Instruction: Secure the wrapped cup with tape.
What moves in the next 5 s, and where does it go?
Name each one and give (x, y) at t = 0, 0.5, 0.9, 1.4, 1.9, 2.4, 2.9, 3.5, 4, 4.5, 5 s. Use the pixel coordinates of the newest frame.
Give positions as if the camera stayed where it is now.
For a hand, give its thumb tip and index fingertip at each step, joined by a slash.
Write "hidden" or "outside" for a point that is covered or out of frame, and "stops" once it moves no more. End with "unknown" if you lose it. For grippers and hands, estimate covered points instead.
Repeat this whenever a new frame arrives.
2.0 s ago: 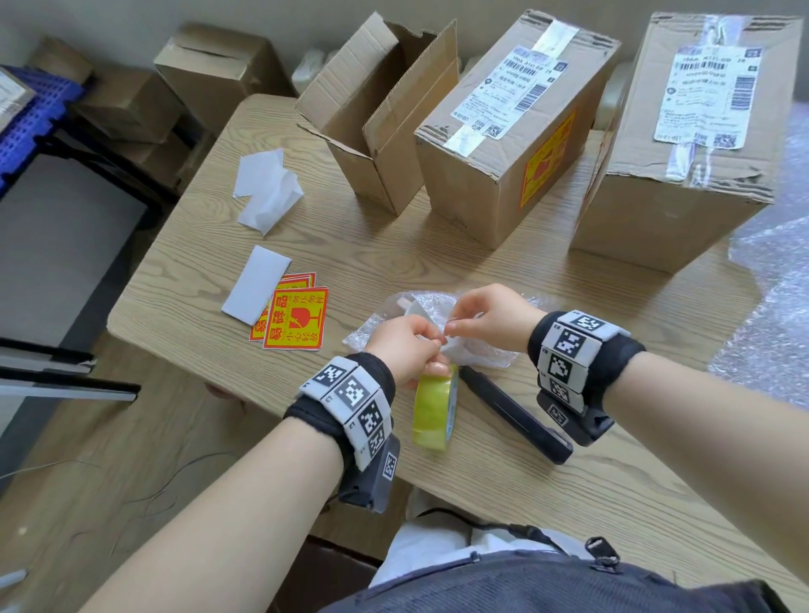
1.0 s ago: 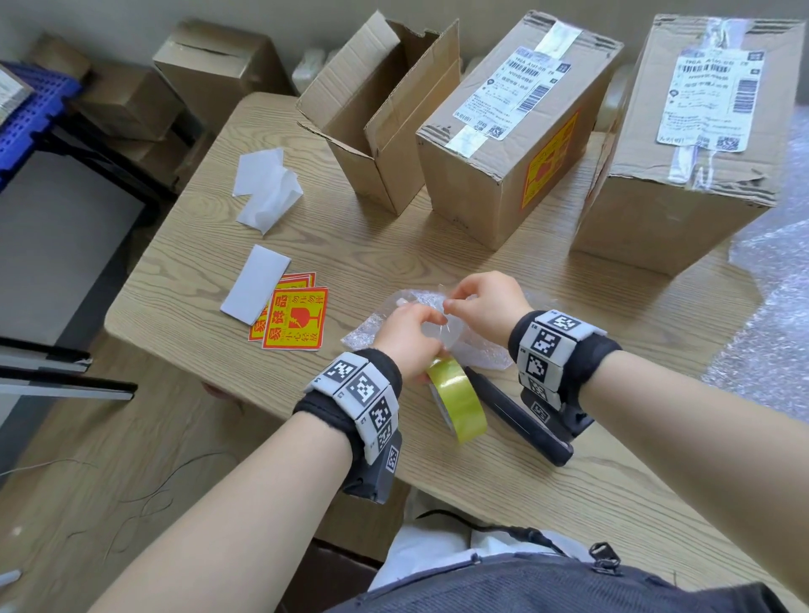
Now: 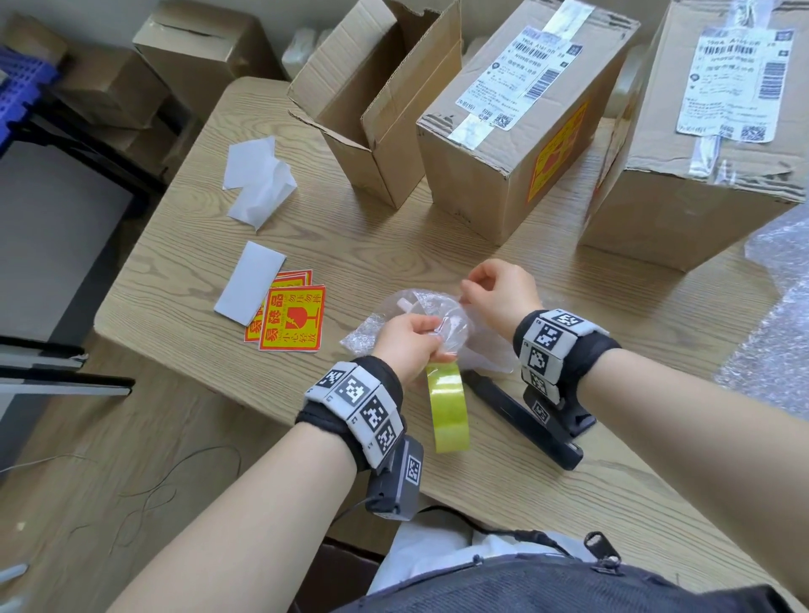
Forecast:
bubble-wrapped white cup: (432, 319) (431, 317) (434, 320) (437, 323) (439, 326) (445, 324) (446, 322) (449, 322) (446, 326) stops
yellowish tape roll: (447, 406) (455, 404) (449, 405) (453, 408) (457, 406) (463, 414) (467, 402) (440, 415) (430, 394) (435, 414) (440, 417)
left hand: (433, 338)/(436, 319) (431, 341)/(425, 313) (427, 337)/(421, 310) (417, 332)/(422, 310) (422, 340)/(424, 307) (421, 334)/(438, 300) (432, 332)/(432, 298) (423, 316)/(432, 291) (431, 306)/(435, 292) (439, 311)/(432, 281) (438, 313)/(427, 277)
right hand: (460, 281)/(462, 283) (441, 310)/(459, 298) (457, 319)/(444, 314) (421, 380)/(459, 348) (427, 387)/(452, 309) (443, 355)/(454, 325) (455, 344)/(460, 321) (421, 371)/(432, 336) (407, 383)/(434, 340) (427, 381)/(440, 348) (419, 363)/(440, 356)

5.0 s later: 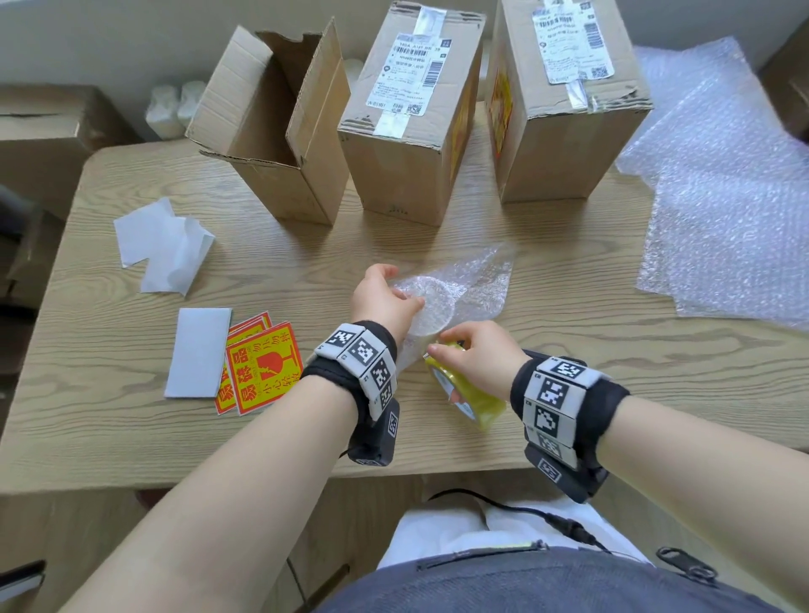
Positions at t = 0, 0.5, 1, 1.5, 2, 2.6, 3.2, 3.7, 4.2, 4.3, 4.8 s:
yellowish tape roll: (463, 386) (466, 388) (465, 390) (464, 392) (467, 392) (471, 391) (471, 391) (471, 393) (476, 397) (474, 398) (469, 395)
black utility knife: (540, 355) (540, 355) (533, 351) (533, 331) (512, 332) (508, 328) (492, 320) (487, 331) (493, 330) (502, 328) (492, 332)
left hand: (421, 293)/(395, 267) (428, 348)/(430, 376) (451, 345)/(447, 349) (451, 351)/(443, 352) (464, 343)/(437, 349) (467, 341)/(437, 349) (460, 342)/(435, 351) (454, 347)/(431, 355) (465, 364)/(442, 365) (463, 369)/(440, 364) (457, 362)/(430, 358)
right hand: (425, 343)/(436, 334) (468, 331)/(467, 343) (517, 363)/(520, 353) (482, 326)/(475, 325) (467, 321)/(474, 322) (468, 317)/(486, 318) (463, 312)/(472, 310) (463, 322)/(472, 320) (477, 322)/(479, 320) (487, 321)/(482, 319) (478, 331)/(482, 334)

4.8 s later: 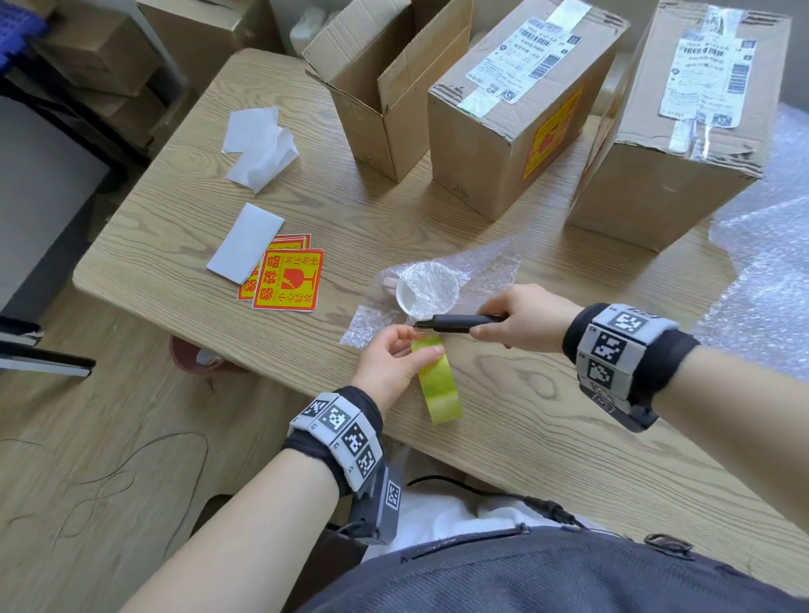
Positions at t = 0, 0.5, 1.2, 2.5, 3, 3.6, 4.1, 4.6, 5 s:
yellowish tape roll: (437, 379) (439, 380) (439, 381) (465, 355) (482, 352) (474, 360) (485, 350) (544, 277) (550, 292)
black utility knife: (468, 324) (454, 316) (460, 323) (504, 351) (524, 359) stops
left hand: (439, 345)/(421, 332) (442, 349)/(424, 336) (442, 348)/(425, 334) (471, 331)/(471, 320) (493, 336)/(492, 321) (485, 338)/(483, 316) (498, 345)/(483, 313) (445, 318)/(441, 283) (401, 299)/(442, 261)
right hand: (470, 325)/(474, 331) (455, 316)/(468, 317) (459, 321)/(478, 328) (508, 334)/(512, 318) (492, 324)/(509, 304) (484, 328)/(483, 320) (500, 322)/(502, 324) (544, 303)/(542, 301) (553, 298)/(555, 297)

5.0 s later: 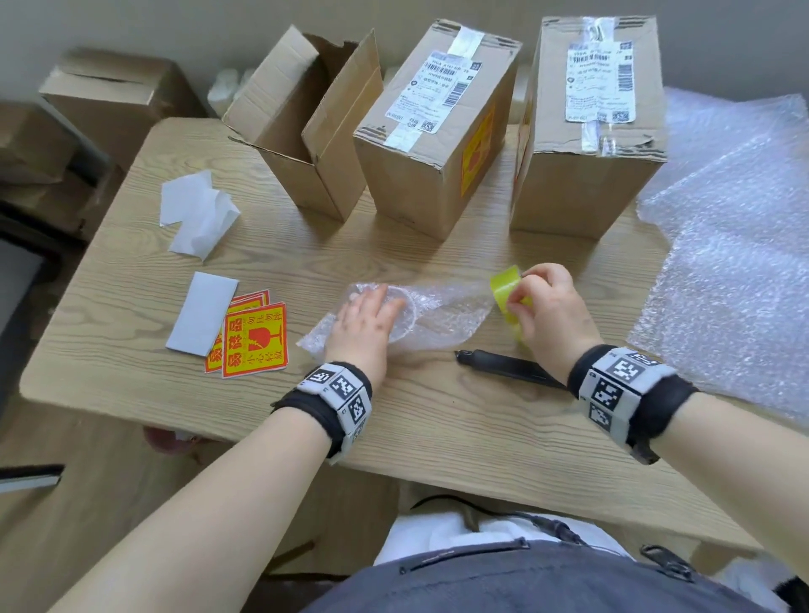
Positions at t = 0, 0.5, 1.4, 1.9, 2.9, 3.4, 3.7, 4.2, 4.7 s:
bubble-wrapped white cup: (394, 315) (379, 311) (387, 315) (381, 320) (387, 318) (394, 320) (395, 320) (392, 325) (379, 327)
yellowish tape roll: (511, 298) (579, 303) (571, 312) (571, 312) (571, 312) (576, 312) (559, 313) (436, 327) (413, 329)
left hand: (371, 337)/(402, 291) (454, 334)/(460, 308) (396, 356)/(397, 318) (342, 338)/(334, 326) (368, 337)/(381, 322) (389, 347)/(382, 306) (389, 346)/(383, 305) (381, 324)/(393, 310) (399, 322)/(388, 329)
right hand: (514, 305)/(516, 303) (557, 344)/(548, 337) (414, 347)/(407, 339) (411, 346)/(384, 326) (393, 345)/(388, 317) (492, 328)/(514, 299) (534, 333)/(539, 313) (423, 317)/(427, 281) (393, 325)/(404, 290)

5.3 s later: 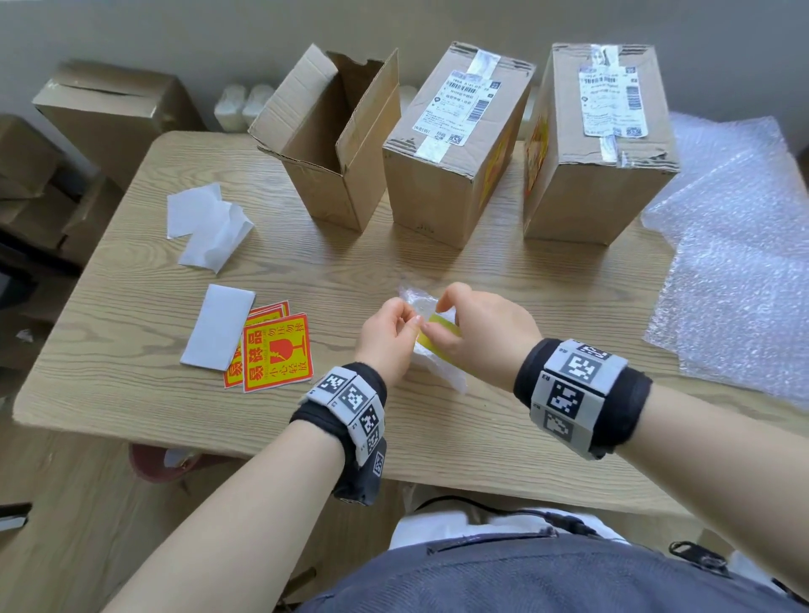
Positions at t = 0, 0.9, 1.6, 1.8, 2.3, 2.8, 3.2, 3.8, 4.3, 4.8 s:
bubble-wrapped white cup: (430, 324) (430, 324) (430, 324) (430, 324) (439, 327) (443, 324) (448, 324) (443, 312) (433, 308) (433, 308)
yellowish tape roll: (442, 339) (506, 363) (506, 365) (504, 364) (500, 364) (504, 364) (510, 392) (481, 381) (466, 392) (464, 392)
black utility knife: (539, 360) (539, 360) (539, 360) (539, 360) (539, 360) (539, 360) (539, 360) (539, 360) (565, 364) (569, 304)
left hand: (415, 316)/(413, 326) (391, 312)/(393, 319) (403, 309)/(399, 318) (403, 314)/(402, 322) (404, 324)/(404, 325) (430, 329)/(403, 321) (442, 336)/(399, 307) (447, 340)/(402, 286) (451, 351)/(458, 374) (462, 361)/(460, 358)
right hand: (422, 315)/(441, 302) (458, 329)/(507, 338) (464, 327)/(506, 343) (462, 326)/(500, 344) (461, 325)/(495, 341) (480, 351)/(487, 360) (473, 349)/(502, 379) (540, 336)/(552, 329) (550, 372)/(549, 364) (541, 310)/(537, 321)

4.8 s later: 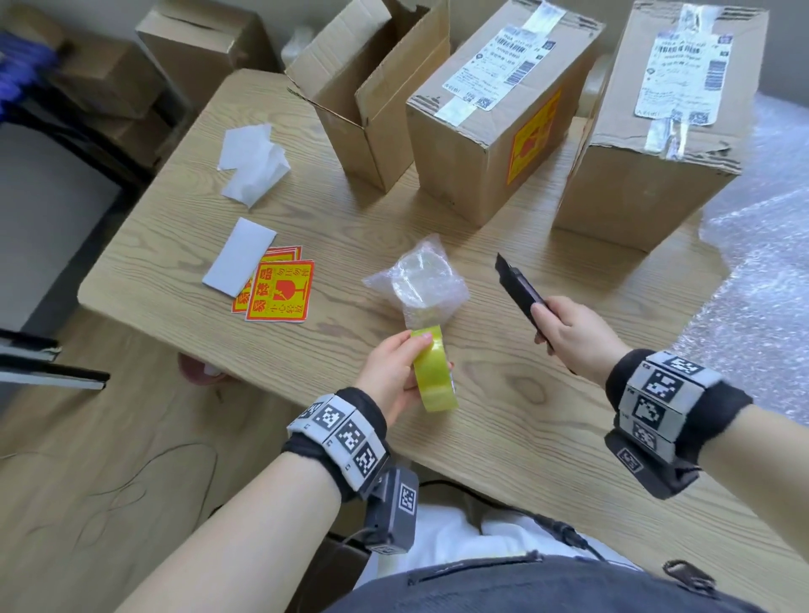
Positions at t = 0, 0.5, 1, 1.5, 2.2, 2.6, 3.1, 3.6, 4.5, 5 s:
yellowish tape roll: (434, 369) (434, 368) (434, 372) (435, 373) (436, 391) (446, 382) (427, 374) (448, 381) (460, 372) (487, 257)
black utility knife: (526, 297) (465, 292) (446, 302) (447, 302) (476, 336) (486, 331) stops
left hand: (431, 336)/(435, 335) (441, 332)/(414, 316) (440, 336)/(412, 315) (445, 342)/(420, 315) (451, 382)/(417, 337) (470, 389)/(445, 324) (462, 368)/(435, 317) (440, 336)/(437, 341) (451, 326)/(449, 332) (401, 298)/(393, 288)
right hand: (531, 305)/(526, 316) (476, 299)/(454, 279) (472, 292)/(456, 303) (477, 287)/(466, 303) (475, 336)/(476, 326) (464, 333)/(454, 340) (454, 342)/(462, 338) (448, 345)/(453, 337) (458, 332)/(463, 333) (523, 304)/(501, 279)

